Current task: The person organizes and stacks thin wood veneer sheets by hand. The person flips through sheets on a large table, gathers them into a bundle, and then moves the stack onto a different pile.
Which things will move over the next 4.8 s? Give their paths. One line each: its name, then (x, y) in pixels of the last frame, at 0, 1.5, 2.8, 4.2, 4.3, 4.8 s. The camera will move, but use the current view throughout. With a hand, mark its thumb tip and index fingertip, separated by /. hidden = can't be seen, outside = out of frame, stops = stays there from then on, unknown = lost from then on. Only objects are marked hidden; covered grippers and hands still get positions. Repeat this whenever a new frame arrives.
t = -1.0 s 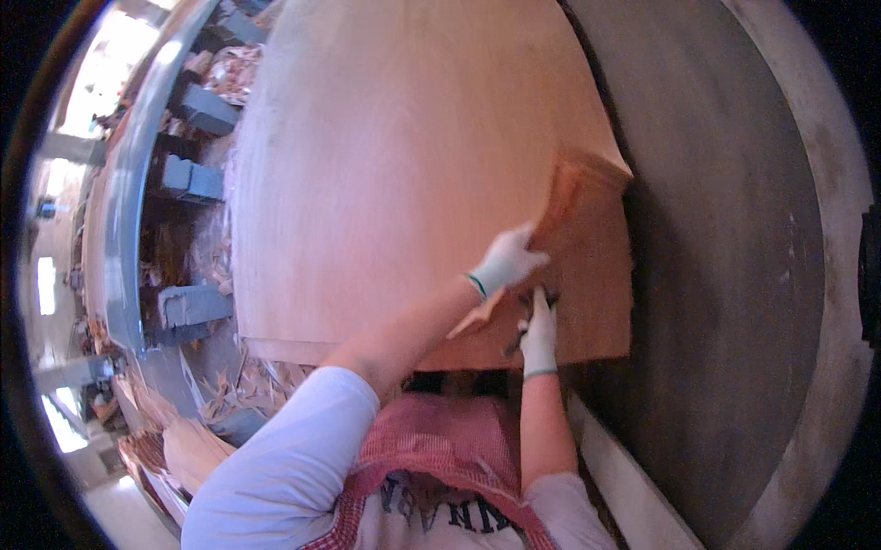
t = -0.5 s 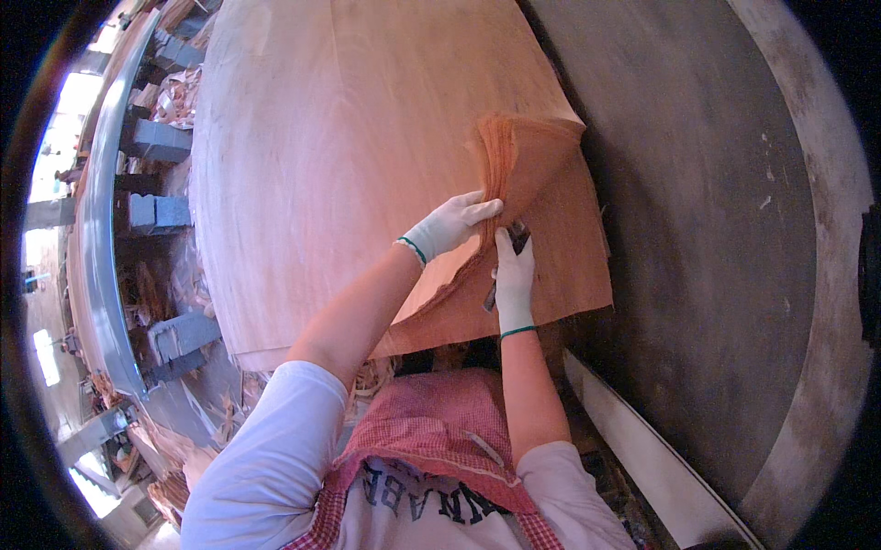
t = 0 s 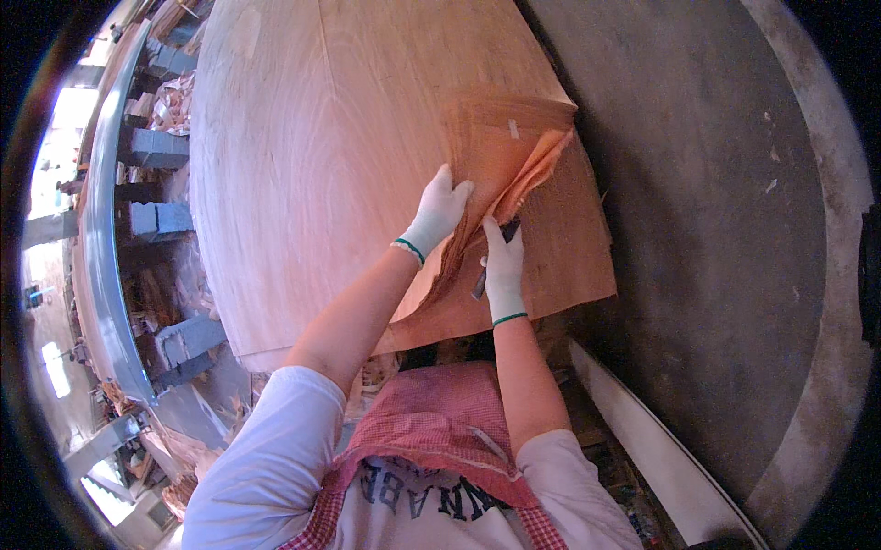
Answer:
bundle of thin wood veneer sheets: (369, 165) (390, 172) (371, 151) (321, 127) stops
small dark utility knife: (493, 258) (563, 298) (561, 308) (426, 313) (407, 315) (331, 355)
left hand: (476, 182)/(466, 176) (370, 312)/(380, 305) (380, 315)/(387, 312) (354, 471)/(358, 469) (361, 474)/(364, 471) (281, 455)/(283, 450)
right hand: (499, 220)/(508, 218) (563, 272)/(571, 269) (572, 282)/(570, 283) (405, 312)/(414, 310) (390, 315)/(398, 314) (318, 353)/(330, 349)

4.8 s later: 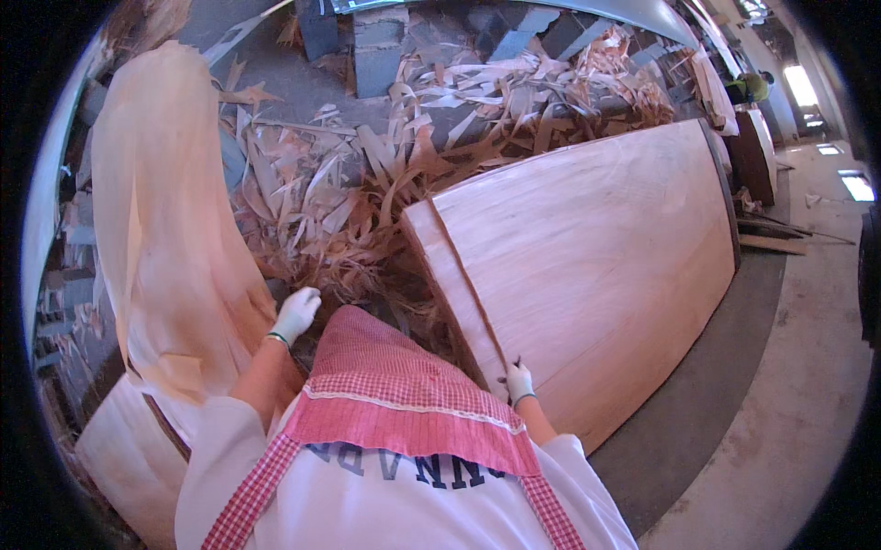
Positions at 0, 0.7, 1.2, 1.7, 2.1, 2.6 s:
bundle of thin wood veneer sheets: (599, 261) (575, 210) (583, 213) (576, 224) (575, 252) (575, 252)
small dark utility knife: (511, 374) (474, 358) (455, 382) (444, 386) (436, 401) (476, 426)
left hand: (319, 301)/(318, 295) (437, 204)/(431, 202) (444, 208)/(440, 203) (439, 208)/(436, 206) (368, 206)/(365, 205) (454, 274)/(456, 270)
right hand: (509, 362)/(506, 364) (469, 349)/(472, 351) (453, 370)/(452, 373) (442, 385)/(445, 379) (435, 389)/(436, 392) (489, 416)/(480, 418)

